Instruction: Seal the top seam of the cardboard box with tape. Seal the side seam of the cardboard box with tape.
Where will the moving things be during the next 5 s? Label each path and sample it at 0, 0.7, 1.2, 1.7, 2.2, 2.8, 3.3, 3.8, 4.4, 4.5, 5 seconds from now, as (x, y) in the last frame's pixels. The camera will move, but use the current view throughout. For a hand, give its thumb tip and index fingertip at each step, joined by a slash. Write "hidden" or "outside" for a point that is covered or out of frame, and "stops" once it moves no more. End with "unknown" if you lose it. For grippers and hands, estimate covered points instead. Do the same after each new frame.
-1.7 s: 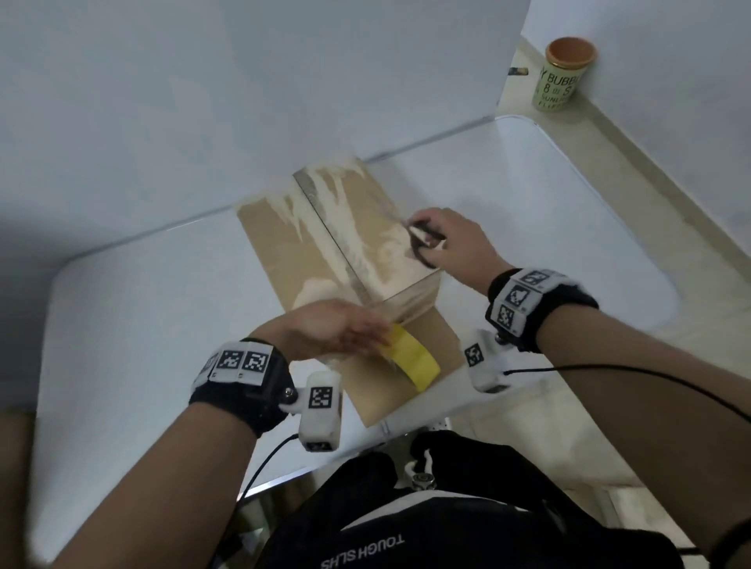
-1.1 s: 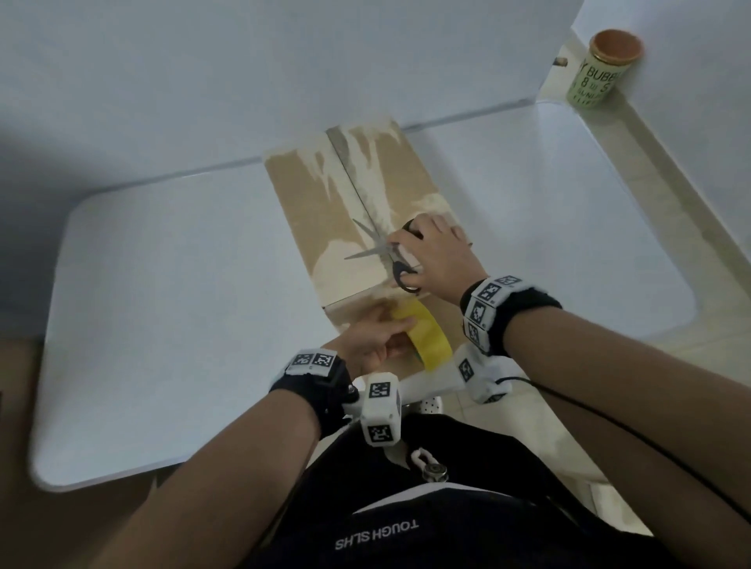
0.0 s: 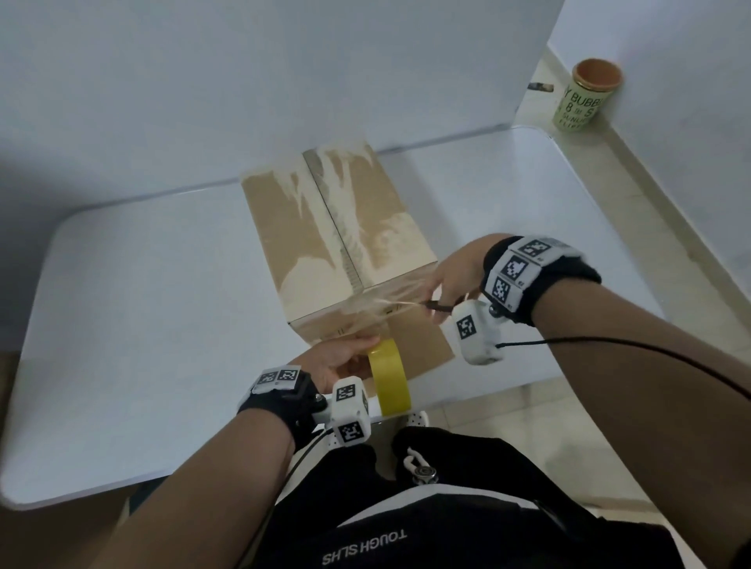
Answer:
black-handled scissors: (422, 304) (401, 314) (414, 313) (455, 301) (453, 316) stops
yellow tape roll: (388, 377) (387, 376) (385, 374) (385, 381) (428, 356) (508, 277) (542, 278) stops
left hand: (382, 341)/(380, 344) (383, 343)/(379, 344) (381, 339)/(378, 344) (388, 343)/(394, 339) (433, 319)/(438, 315) (509, 255)/(513, 245) (444, 202)/(452, 203) (352, 213)/(368, 215) (347, 262)/(362, 237) (348, 263)/(362, 236) (356, 277)/(362, 236)
right hand: (440, 314)/(434, 318) (402, 338)/(405, 327) (402, 327)/(407, 327) (453, 317)/(470, 304) (454, 305)/(451, 310) (524, 250)/(519, 241) (526, 276)/(512, 265) (493, 262)/(475, 257) (377, 305)/(355, 299) (375, 310)/(355, 304) (389, 317)/(376, 313)

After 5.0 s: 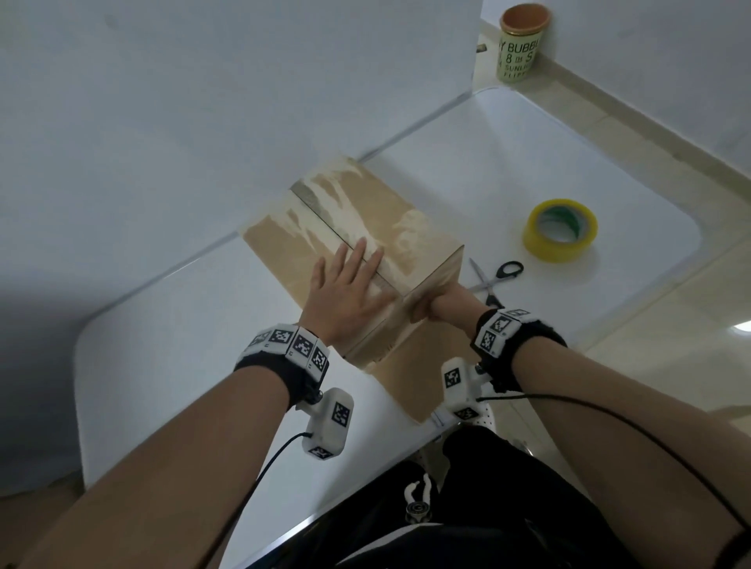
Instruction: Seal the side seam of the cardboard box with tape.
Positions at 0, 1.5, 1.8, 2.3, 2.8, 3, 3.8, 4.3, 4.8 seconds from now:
yellow tape roll: (560, 230) (557, 232) (558, 230) (448, 181) (372, 238) (364, 247) (379, 256) (368, 255) (419, 250)
left hand: (392, 289)/(381, 247) (407, 177)/(417, 178) (415, 172)/(429, 169) (382, 171)/(399, 180) (328, 216)/(327, 211) (312, 249)/(314, 243) (301, 251)/(310, 247) (299, 251)/(302, 251) (275, 232)/(279, 237)
right hand: (432, 316)/(418, 318) (557, 250)/(549, 243) (558, 241)/(547, 241) (471, 148)/(462, 159) (359, 217)/(367, 220) (338, 225)/(347, 222) (338, 239)/(379, 223) (324, 223)/(356, 238) (363, 245)/(406, 237)

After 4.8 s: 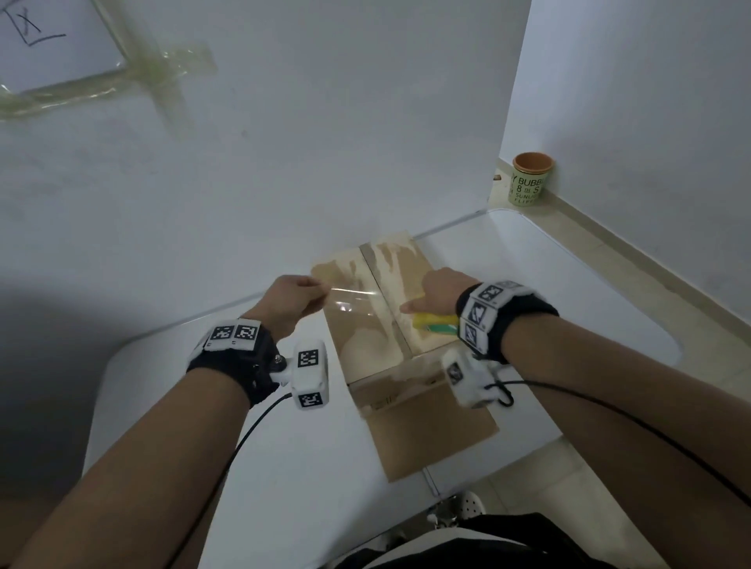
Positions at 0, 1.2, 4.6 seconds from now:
yellow tape roll: (437, 321) (451, 353) hidden
left hand: (327, 287)/(329, 292) (326, 377)/(324, 368) (364, 376)/(364, 377)
right hand: (396, 307)/(429, 307) (434, 337)/(437, 330) unknown

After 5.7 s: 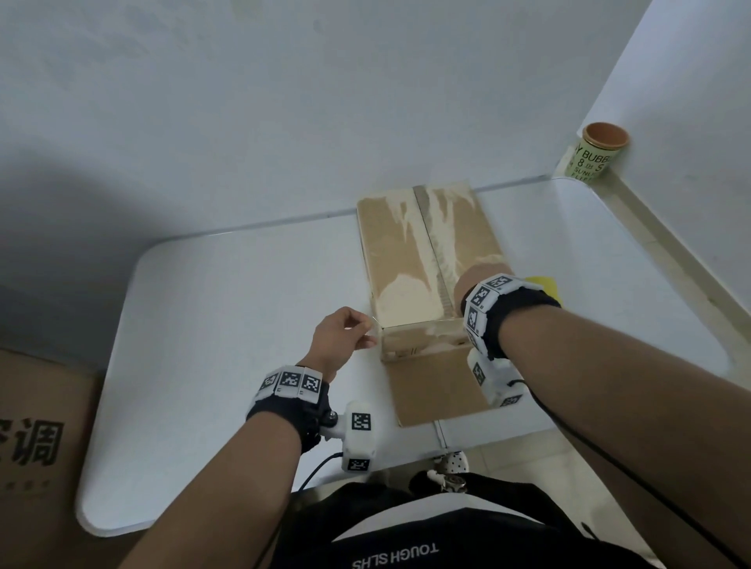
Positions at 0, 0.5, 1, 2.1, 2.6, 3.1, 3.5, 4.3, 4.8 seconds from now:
yellow tape roll: (541, 290) (540, 288) (540, 287) hidden (506, 318) (536, 311) (559, 307) (564, 303) (545, 298)
left hand: (367, 323)/(366, 325) (371, 320)/(370, 314) (360, 316)/(367, 332) (401, 293)/(378, 297) (463, 318)/(461, 299) (459, 325)/(455, 300) (458, 325)/(454, 302) (455, 325)/(453, 301) (461, 323)/(460, 293)

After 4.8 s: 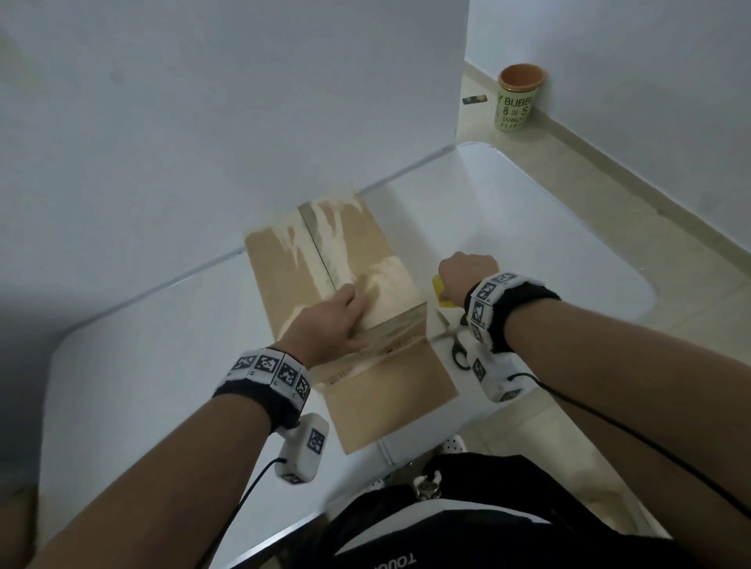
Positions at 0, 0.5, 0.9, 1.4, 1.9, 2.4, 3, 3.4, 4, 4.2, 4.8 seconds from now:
black-handled scissors: (456, 343) (456, 343) (456, 343) (456, 343) (456, 343) (456, 343) (456, 340) (471, 328) (487, 321) (472, 340) (454, 320)
yellow tape roll: (445, 290) (443, 291) (453, 293) (458, 273) (461, 261) (468, 274) (474, 264) stops
left hand: (365, 341)/(358, 311) (392, 325)/(366, 315) (410, 314)/(395, 310) (428, 302)/(400, 306) (443, 274)/(435, 254) (451, 292)/(455, 282) (458, 283)/(456, 278) (457, 285)/(460, 279) (462, 285)/(470, 276) stops
right hand: (445, 282)/(459, 290) (447, 287)/(457, 288) (454, 294)/(470, 297) (452, 283)/(451, 265) (455, 269)/(456, 249) (525, 251)/(513, 249) (472, 350)/(463, 324) (490, 333)/(490, 325) (486, 328)/(481, 326) (466, 347)/(467, 349) (444, 328)/(447, 324)

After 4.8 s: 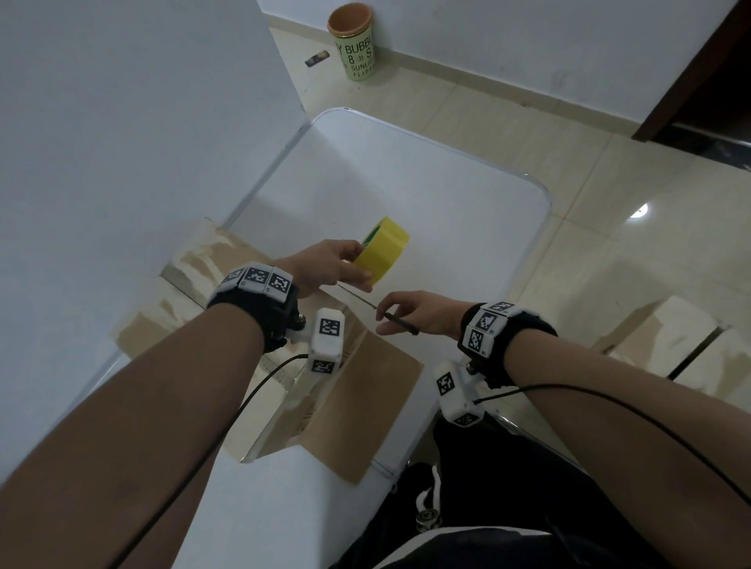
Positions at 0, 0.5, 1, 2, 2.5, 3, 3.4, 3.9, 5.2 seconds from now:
black-handled scissors: (383, 311) (405, 316) (413, 273) stops
yellow tape roll: (380, 250) (366, 232) (359, 236) (395, 200) (388, 199) stops
brown cardboard box: (272, 350) (272, 350) (272, 350) (272, 350) (272, 350) (272, 350) (272, 350) (272, 350) (246, 377)
left hand: (373, 278)/(377, 266) (364, 257)/(364, 246) (348, 271)/(348, 238) (348, 234)/(352, 214) (291, 233)/(300, 227) (340, 320)/(313, 325) (331, 332)/(318, 329) (335, 328)/(318, 328) (299, 405)/(273, 396)
right hand: (375, 327)/(377, 320) (393, 329)/(406, 324) (399, 241)/(382, 195) (374, 215)/(386, 203) (361, 234)/(354, 238) (353, 284)/(351, 304) (345, 292)/(353, 303) (340, 298)/(342, 306) (290, 395)/(286, 328)

